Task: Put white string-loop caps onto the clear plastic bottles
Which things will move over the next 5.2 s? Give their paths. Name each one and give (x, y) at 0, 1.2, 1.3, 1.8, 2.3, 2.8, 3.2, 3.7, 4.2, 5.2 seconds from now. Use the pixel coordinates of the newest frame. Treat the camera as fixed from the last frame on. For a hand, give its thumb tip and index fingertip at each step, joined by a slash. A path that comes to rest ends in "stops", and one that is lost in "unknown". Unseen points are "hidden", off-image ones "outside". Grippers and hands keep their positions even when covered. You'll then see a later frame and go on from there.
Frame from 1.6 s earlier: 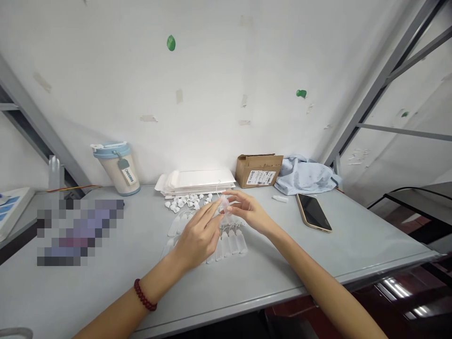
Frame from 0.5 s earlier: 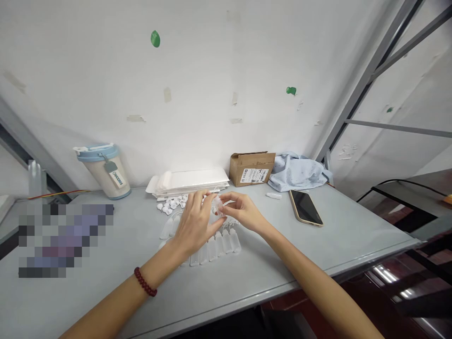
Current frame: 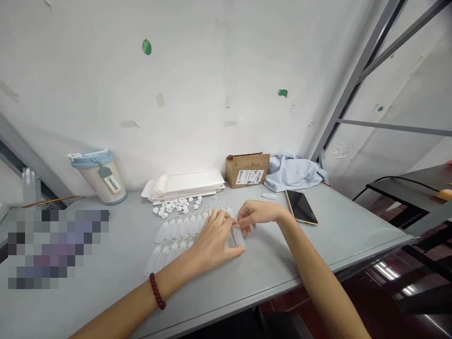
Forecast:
clear plastic bottle: (270, 196) (267, 190) (268, 189) (240, 187) (193, 209) (191, 214) (190, 215) (194, 207) (205, 205) (194, 214)
white string-loop tip: hidden hidden hidden (205, 189) (180, 214) (187, 221) (184, 222) (193, 207) (200, 201) (183, 211)
white plastic cap: hidden hidden hidden hidden hidden hidden hidden hidden (152, 214) (190, 215)
left hand: (241, 248)/(238, 231) (210, 196)/(216, 196) (212, 198)/(216, 201) (208, 191)/(207, 191) (187, 208)/(188, 211) (188, 214)/(195, 213) (192, 218)/(197, 216) (175, 205)/(181, 209) (146, 215)/(157, 216) (195, 216)/(198, 216)
right hand: (236, 228)/(244, 233) (271, 195)/(264, 193) (271, 196)/(266, 195) (243, 191)/(239, 185) (205, 215)/(196, 210) (205, 220)/(195, 213) (204, 223)/(193, 214) (210, 219)/(197, 209) (212, 211)/(204, 201) (203, 223)/(193, 214)

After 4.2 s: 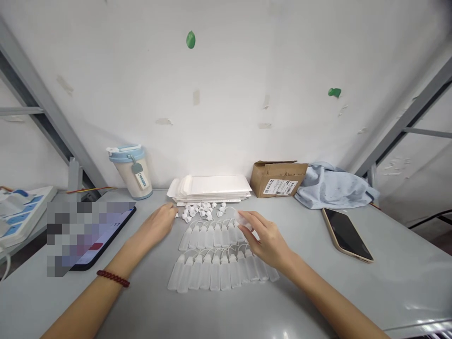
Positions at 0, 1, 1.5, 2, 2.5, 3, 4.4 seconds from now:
clear plastic bottle: (244, 222) (232, 232) (231, 231) (230, 235) (234, 237) (233, 235) (237, 235)
white string-loop tip: (232, 212) (214, 221) (213, 226) (212, 231) (211, 236) (216, 232) (216, 240)
white plastic cap: (176, 215) (221, 228) (222, 228) (222, 234) (222, 236) stops
left hand: (170, 215)/(180, 216) (227, 231)/(229, 230) (226, 227)/(232, 230) (224, 228)/(219, 254) (227, 241)/(230, 240) (226, 234)/(224, 244) (228, 243)/(230, 245)
right hand: (245, 226)/(237, 213) (235, 240)/(226, 228) (236, 239)/(227, 230) (238, 242)/(227, 237) (237, 242)/(226, 235) (238, 238)/(228, 232) (235, 232)/(236, 242)

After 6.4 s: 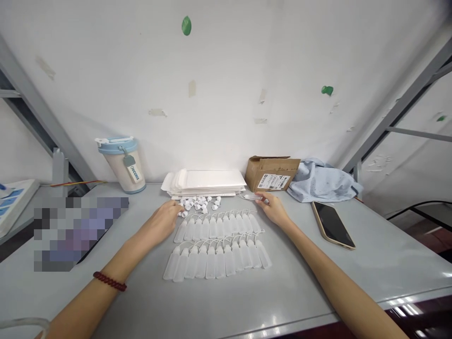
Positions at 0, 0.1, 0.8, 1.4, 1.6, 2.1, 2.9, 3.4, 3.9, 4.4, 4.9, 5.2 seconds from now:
clear plastic bottle: (255, 223) (255, 223) (255, 223) (254, 221) (256, 213) (229, 228) (233, 230) (236, 229) (237, 234) (238, 238) (230, 230) (233, 230)
white plastic cap: hidden hidden (177, 206) (195, 213) (200, 217) (219, 221) (222, 226) (223, 226) (224, 230) (223, 233) (219, 229) (223, 230)
left hand: (175, 212)/(184, 212) (175, 213)/(184, 212) (177, 207)/(180, 206) (196, 215)/(197, 213) (201, 218)/(202, 216) (219, 220)/(218, 214) (222, 226)/(215, 223) (224, 229)/(223, 228) (225, 228)/(225, 235) (226, 235)/(227, 234) (222, 230)/(224, 229) (224, 227)/(225, 248)
right hand: (258, 200)/(254, 195) (259, 200)/(254, 194) (259, 213)/(261, 218) (256, 220)/(265, 224) (256, 211)/(264, 217) (230, 235)/(234, 244) (234, 221)/(224, 221) (234, 219)/(228, 222) (233, 223)/(226, 225) (233, 226)/(227, 225) (234, 220)/(235, 234) (236, 218)/(236, 234)

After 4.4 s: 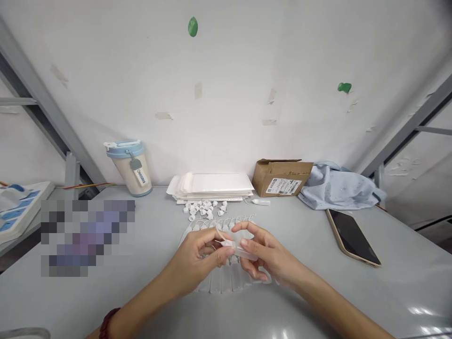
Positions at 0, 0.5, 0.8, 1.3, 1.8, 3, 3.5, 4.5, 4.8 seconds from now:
clear plastic bottle: (246, 250) (237, 241) (240, 241) (240, 242) (239, 242) (262, 202) (263, 206) (262, 203) (262, 201)
white plastic cap: (230, 245) (226, 240) (229, 242) (228, 244) (229, 243) (256, 201) (257, 205) (256, 203) (258, 201)
left hand: (233, 248)/(234, 246) (228, 242)/(230, 240) (231, 239)/(232, 261) (231, 247)/(223, 264) (231, 238)/(227, 265) (187, 219)/(199, 216) (192, 220)/(199, 217) (200, 216)/(194, 233) (197, 214)/(190, 231)
right hand: (241, 239)/(233, 236) (241, 231)/(243, 246) (244, 229)/(244, 245) (241, 232)/(242, 250) (242, 231)/(241, 247) (269, 202)/(267, 200) (268, 208)/(265, 204) (263, 210)/(260, 209) (263, 210)/(260, 205)

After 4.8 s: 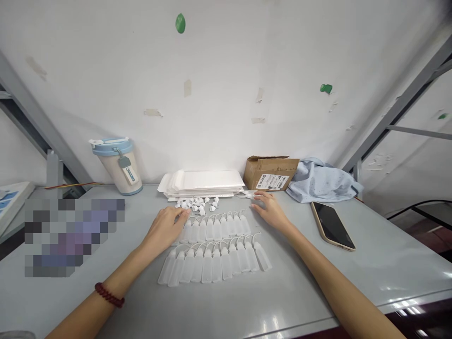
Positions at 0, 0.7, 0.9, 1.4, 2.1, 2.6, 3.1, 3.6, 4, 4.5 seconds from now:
clear plastic bottle: (245, 225) (245, 225) (246, 225) (247, 213) (228, 230) (231, 237) (231, 240) (232, 237) (233, 235) (234, 234)
white plastic cap: hidden (192, 214) (194, 216) (201, 221) (212, 230) (215, 232) (215, 235) (217, 233) stops
left hand: (189, 210)/(182, 227) (198, 216)/(197, 210) (200, 218)/(197, 214) (206, 223)/(204, 220) (219, 229)/(213, 229) (221, 232)/(215, 231) (222, 240)/(216, 228) (219, 230)/(216, 245) (220, 230)/(220, 240) (219, 233)/(224, 230)
right hand: (253, 204)/(251, 200) (245, 219)/(250, 224) (247, 220)/(253, 224) (246, 214)/(253, 218) (229, 232)/(229, 229) (232, 233)/(230, 235) (229, 237)/(232, 240) (231, 235)/(233, 238) (229, 235)/(232, 235) (230, 234)/(232, 233)

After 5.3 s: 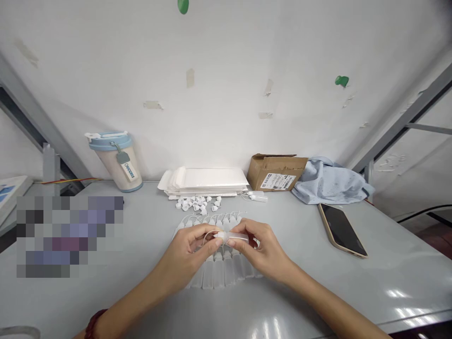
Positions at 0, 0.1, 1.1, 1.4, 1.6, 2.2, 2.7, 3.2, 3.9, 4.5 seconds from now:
clear plastic bottle: (237, 237) (237, 237) (236, 239) (234, 239) (233, 238) (257, 198) (261, 200) stops
white plastic cap: (222, 236) (223, 236) (223, 239) (221, 239) (221, 239) (251, 196) (253, 198) stops
white plastic cap: hidden hidden hidden hidden hidden hidden hidden hidden (202, 205) (203, 218)
left hand: (223, 239)/(230, 239) (224, 238)/(228, 240) (224, 237)/(221, 250) (221, 240)/(220, 249) (221, 239)/(221, 247) (202, 219)/(211, 216) (205, 218)/(211, 220) (206, 216)/(209, 225) (199, 206)/(204, 204) (204, 216)/(204, 215)
right hand: (229, 239)/(232, 242) (229, 237)/(230, 241) (229, 240)/(225, 242) (230, 233)/(229, 246) (231, 232)/(235, 250) (259, 199)/(254, 200) (260, 203)/(257, 198) (263, 202)/(259, 197) (242, 223)/(248, 226) (246, 221)/(253, 226)

